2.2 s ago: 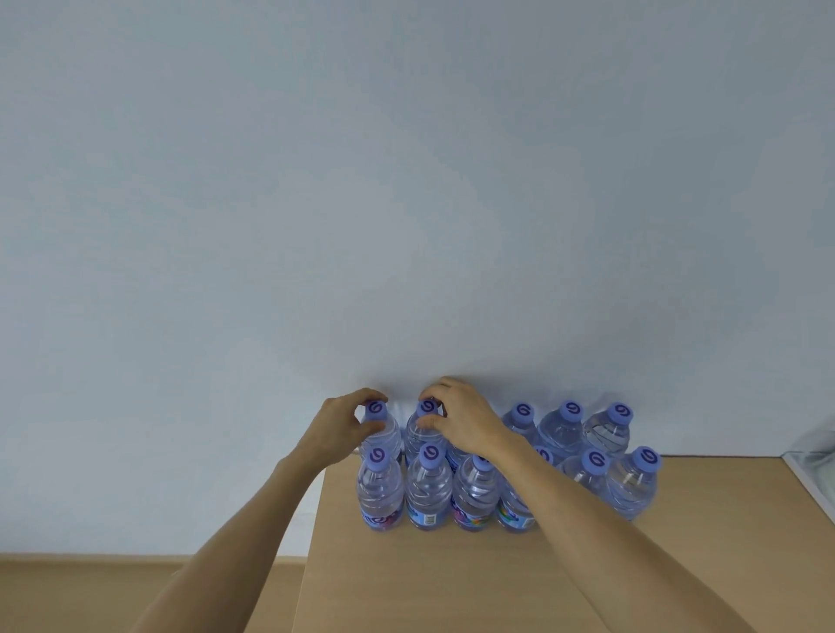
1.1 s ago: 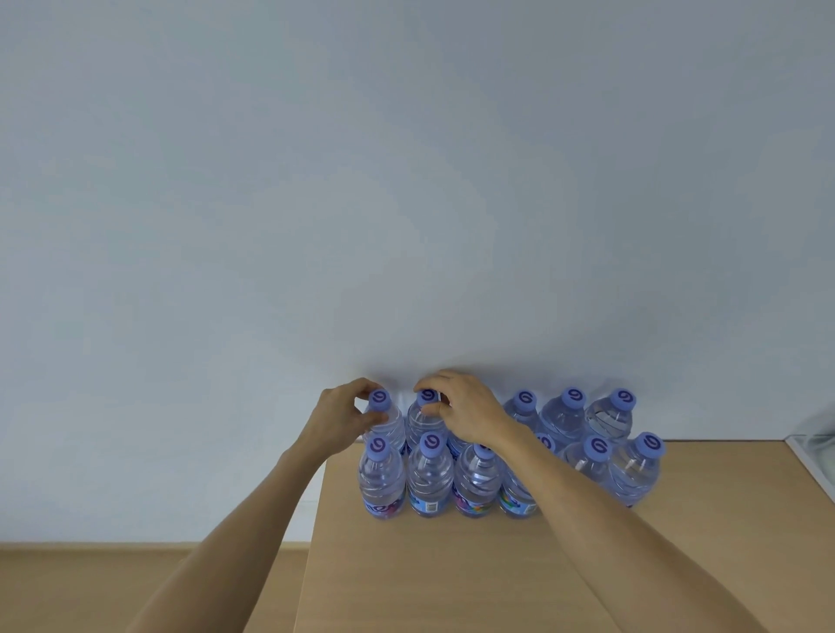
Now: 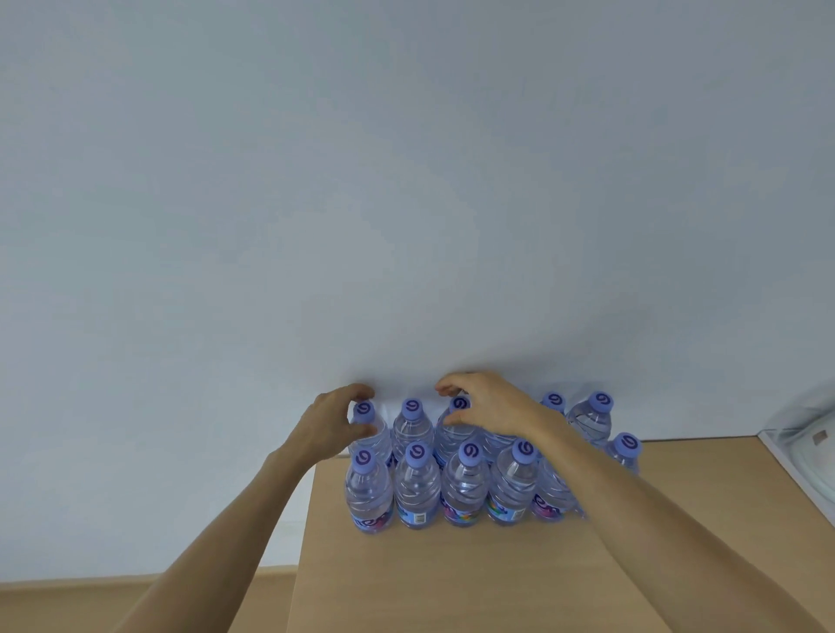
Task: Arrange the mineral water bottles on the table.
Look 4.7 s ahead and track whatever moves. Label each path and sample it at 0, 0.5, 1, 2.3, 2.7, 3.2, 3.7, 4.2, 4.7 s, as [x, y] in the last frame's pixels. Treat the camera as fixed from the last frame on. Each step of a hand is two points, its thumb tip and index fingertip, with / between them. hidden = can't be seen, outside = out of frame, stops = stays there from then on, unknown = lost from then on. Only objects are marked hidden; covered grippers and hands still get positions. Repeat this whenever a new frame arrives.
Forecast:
left hand: [374, 426]/[370, 396] [471, 421]/[441, 407] [465, 420]/[455, 395] [541, 417]/[526, 388] [554, 415]/[547, 393] [534, 396]/[529, 381] [386, 451]/[381, 430] [369, 470]/[358, 453] [360, 476]/[371, 450]
right hand: [444, 421]/[438, 388] [512, 416]/[496, 392] [508, 419]/[495, 392] [585, 411]/[575, 382] [596, 417]/[590, 394] [582, 393]/[577, 375] [450, 453]/[437, 429] [421, 468]/[405, 449] [417, 470]/[405, 447]

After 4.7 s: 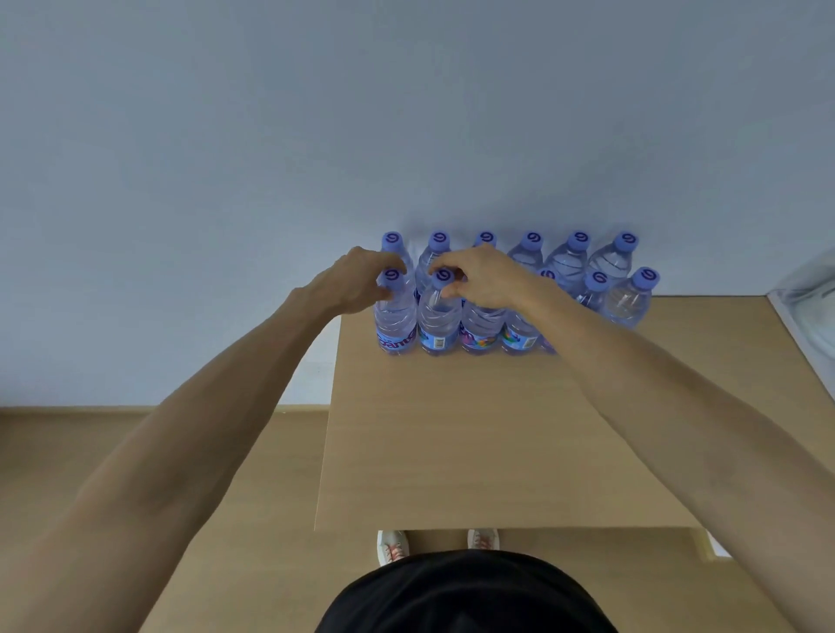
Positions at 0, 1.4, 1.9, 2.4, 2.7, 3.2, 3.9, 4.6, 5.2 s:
left hand: [390, 294]/[400, 274] [396, 294]/[398, 271] [394, 294]/[397, 270] [395, 294]/[397, 270] [394, 292]/[398, 269] [437, 288]/[436, 254] [494, 286]/[494, 272] [507, 285]/[488, 269] [497, 286]/[490, 265]
right hand: [443, 291]/[432, 272] [442, 293]/[457, 286] [452, 295]/[440, 281] [443, 296]/[451, 282] [451, 293]/[439, 277] [470, 285]/[471, 259] [549, 290]/[534, 269] stops

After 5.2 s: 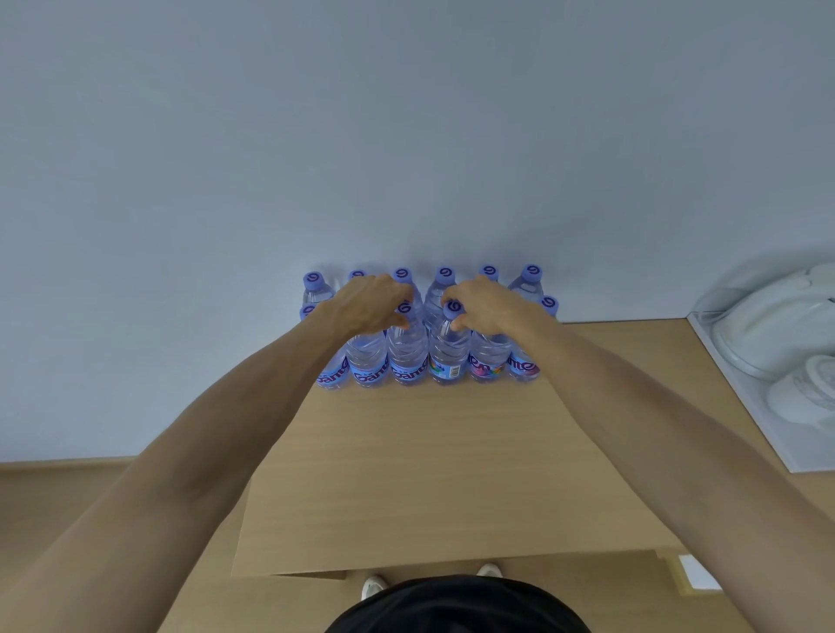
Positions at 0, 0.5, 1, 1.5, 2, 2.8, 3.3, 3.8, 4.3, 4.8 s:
water bottle with blue cap: [488, 354] [488, 354] [488, 354] [488, 354] [488, 354] [511, 345] stops
water bottle with blue cap: [527, 352] [527, 352] [527, 352] [527, 352] [527, 352] [552, 342] stops
left hand: [407, 319]/[402, 299] [415, 318]/[404, 296] [407, 317]/[413, 302] [406, 318]/[413, 302] [419, 327]/[423, 294] [501, 310]/[511, 305] [507, 312]/[513, 300] [496, 315]/[497, 296] [502, 316]/[506, 299] [499, 316]/[504, 301]
right hand: [453, 325]/[444, 300] [454, 323]/[448, 303] [461, 313]/[445, 307] [465, 315]/[450, 305] [476, 318]/[467, 284] [552, 315]/[542, 305] [548, 314]/[537, 302] stops

